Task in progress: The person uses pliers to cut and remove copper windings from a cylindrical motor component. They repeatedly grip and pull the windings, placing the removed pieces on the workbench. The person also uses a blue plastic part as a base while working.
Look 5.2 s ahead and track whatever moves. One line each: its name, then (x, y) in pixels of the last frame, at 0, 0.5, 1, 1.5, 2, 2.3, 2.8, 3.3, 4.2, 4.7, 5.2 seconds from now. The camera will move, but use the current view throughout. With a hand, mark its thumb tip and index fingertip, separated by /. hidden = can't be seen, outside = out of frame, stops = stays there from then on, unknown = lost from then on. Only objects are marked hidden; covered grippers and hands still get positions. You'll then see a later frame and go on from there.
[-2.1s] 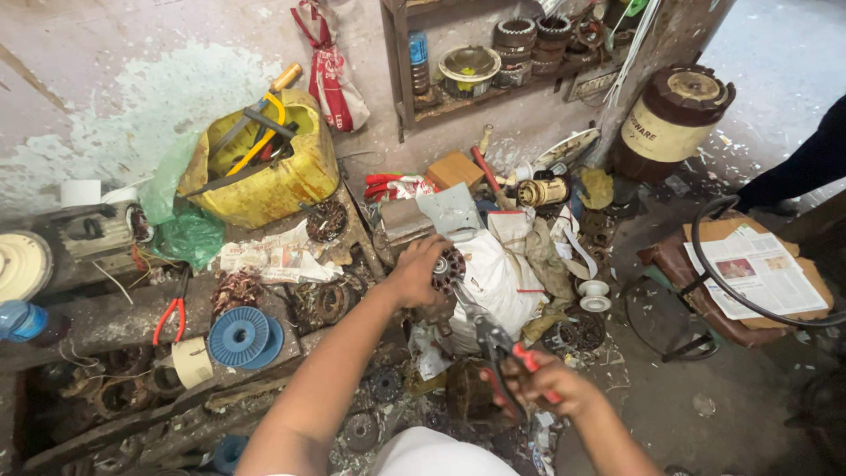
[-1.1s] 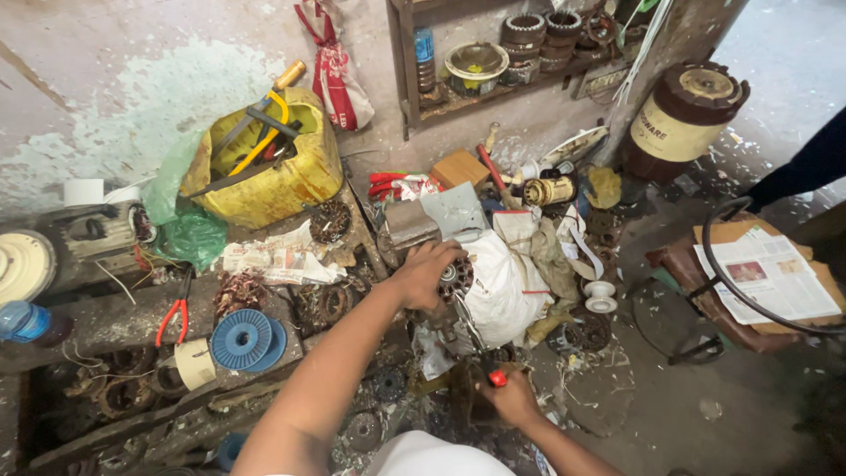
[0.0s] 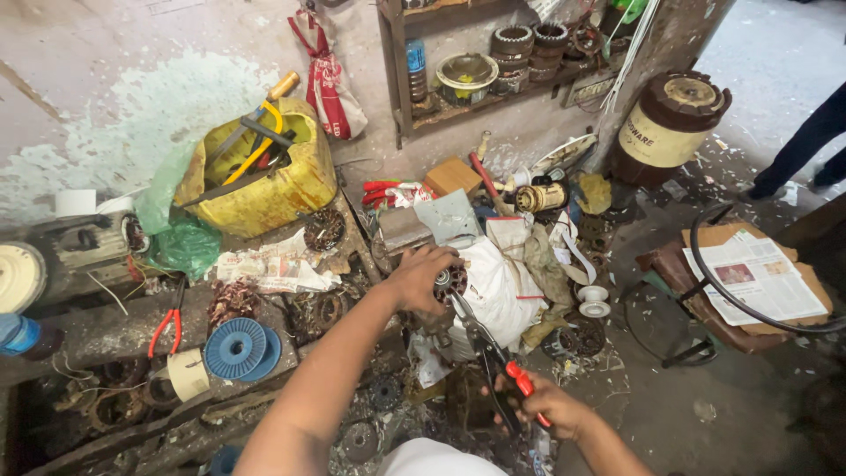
right hand: (527, 414)/(501, 384) (516, 399)/(487, 369) (486, 385)/(481, 394) (495, 387)/(488, 392) (501, 396)/(500, 367) (523, 424)/(504, 383) (507, 405)/(479, 368) (489, 384)/(491, 391) (514, 429)/(503, 392) (521, 424)/(492, 391) (506, 407)/(478, 369)

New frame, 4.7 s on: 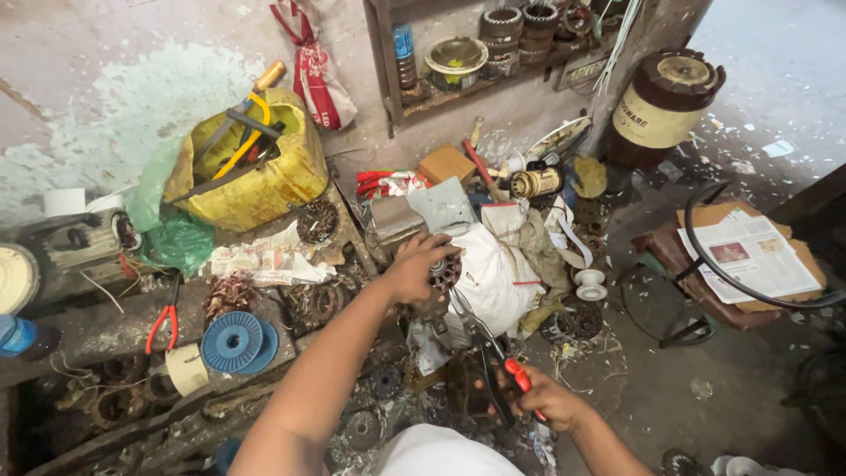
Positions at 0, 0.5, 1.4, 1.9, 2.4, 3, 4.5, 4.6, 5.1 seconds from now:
red and black handled cutting pliers: (484, 344) (474, 333) (474, 339) (480, 332) (475, 328) (481, 339) (497, 341) (493, 342) (486, 333)
left hand: (435, 302)/(458, 249) (434, 300)/(456, 246) (430, 305)/(460, 254) (430, 297)/(462, 255) (429, 300)/(462, 261) (434, 300)/(467, 264) (443, 293)/(457, 235) (440, 297)/(455, 237) (438, 296)/(451, 232)
right hand: (518, 409)/(490, 377) (504, 393)/(476, 357) (492, 395)/(492, 362) (521, 404)/(486, 359) (502, 388)/(488, 358) (486, 380)/(491, 383) (542, 413)/(517, 385) (537, 412)/(511, 384) (525, 394)/(490, 364)

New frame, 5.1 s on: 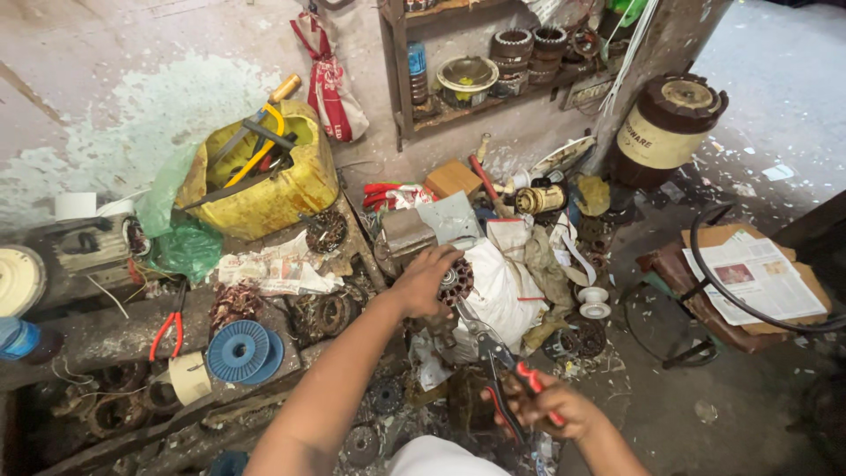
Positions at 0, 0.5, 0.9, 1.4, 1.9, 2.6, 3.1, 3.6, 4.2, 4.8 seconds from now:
left hand: (445, 312)/(459, 248) (439, 315)/(460, 253) (440, 319)/(464, 255) (439, 319)/(461, 258) (437, 315)/(462, 257) (439, 324)/(463, 261) (437, 326)/(466, 267) (438, 329)/(469, 264) (443, 311)/(471, 258) (441, 309)/(470, 261)
right hand: (531, 415)/(495, 383) (494, 392)/(485, 383) (480, 392)/(492, 389) (485, 385)/(493, 377) (533, 433)/(508, 398) (538, 402)/(511, 374) (514, 390)/(517, 388) (515, 377)/(521, 366) (521, 378)/(522, 371) (510, 381)/(507, 372)

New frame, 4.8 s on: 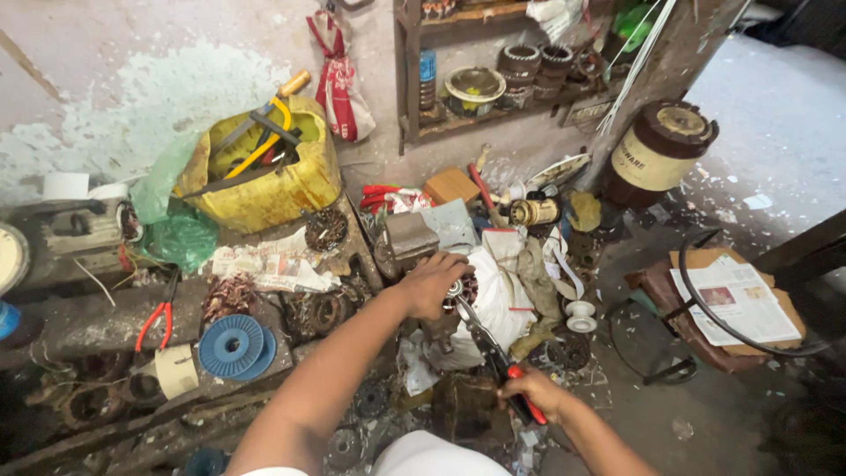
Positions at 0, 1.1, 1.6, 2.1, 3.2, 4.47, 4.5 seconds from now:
red and black handled cutting pliers: (489, 346) (487, 353) (484, 347) (492, 347) (481, 350) (472, 347) (471, 347)
right hand: (505, 389)/(502, 380) (502, 400)/(497, 386) (505, 389)/(507, 374) (519, 394)/(504, 389) (504, 388)/(485, 389) (486, 389)/(466, 387) (486, 388)/(465, 387)

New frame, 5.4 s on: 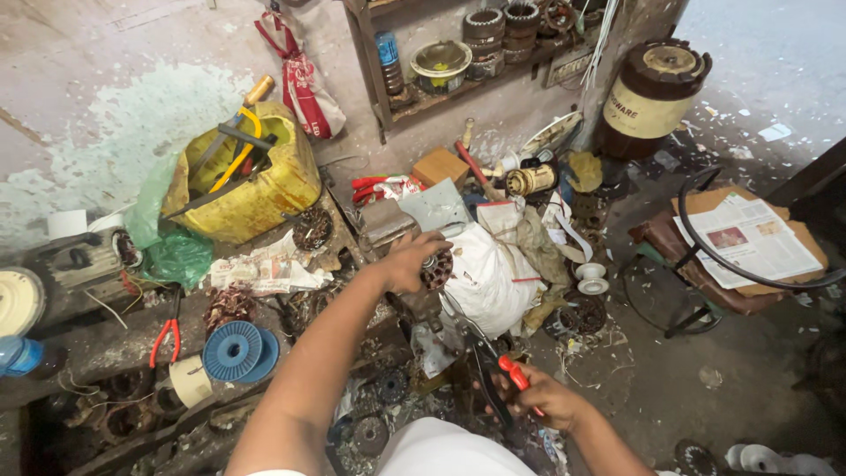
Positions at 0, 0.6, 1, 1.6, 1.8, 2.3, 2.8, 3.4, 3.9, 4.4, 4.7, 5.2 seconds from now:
red and black handled cutting pliers: (480, 345) (478, 338) (477, 336) (467, 336) (466, 331) (469, 338) (475, 330) (477, 335) (480, 327) (479, 319) (475, 322) (482, 328)
left hand: (416, 293)/(451, 246) (418, 298)/(451, 246) (422, 298)/(452, 246) (418, 296)/(453, 248) (422, 299)/(454, 245) (421, 297)/(455, 244) (430, 302)/(454, 246) (435, 290)/(458, 247) (429, 300)/(458, 248) (429, 291)/(461, 246) (433, 301)/(461, 252) (428, 295)/(461, 248)
right hand: (522, 409)/(496, 378) (523, 403)/(492, 370) (518, 399)/(484, 360) (493, 390)/(476, 357) (476, 374)/(465, 378) (481, 380)/(473, 376) (493, 377)/(500, 340) (521, 399)/(490, 351) (527, 386)/(493, 350) (513, 382)/(488, 353) (495, 372)/(488, 379) (497, 376)/(494, 374)

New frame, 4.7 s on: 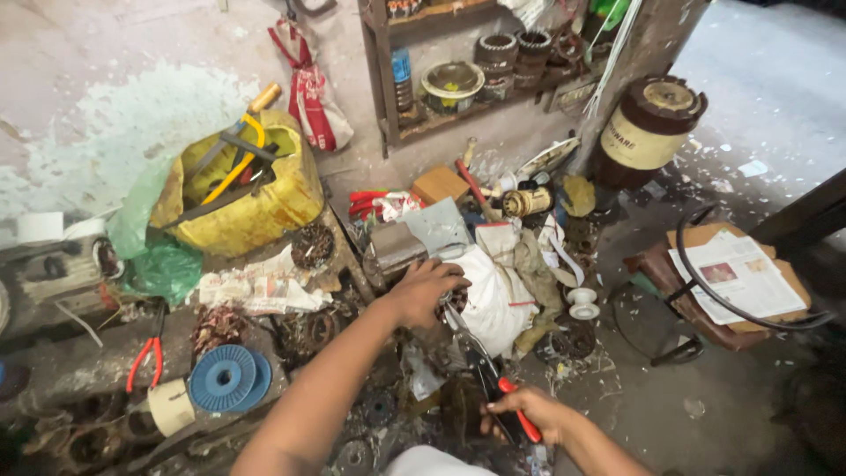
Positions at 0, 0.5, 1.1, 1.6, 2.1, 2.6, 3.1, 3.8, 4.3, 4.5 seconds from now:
red and black handled cutting pliers: (477, 360) (484, 367) (487, 363) (497, 385) (490, 372) (478, 362) (479, 367) (474, 375) (468, 370) (489, 371)
left hand: (437, 339)/(468, 289) (433, 333)/(469, 285) (435, 336)/(470, 290) (446, 330)/(464, 271) (435, 335)/(464, 279) stops
right hand: (497, 414)/(489, 421) (500, 420)/(497, 416) (503, 415)/(505, 382) (542, 456)/(516, 423) (548, 440)/(503, 397) (510, 432)/(489, 387) (486, 408)/(494, 398) (493, 435)/(473, 419) (503, 430)/(477, 421) (510, 441)/(494, 393)

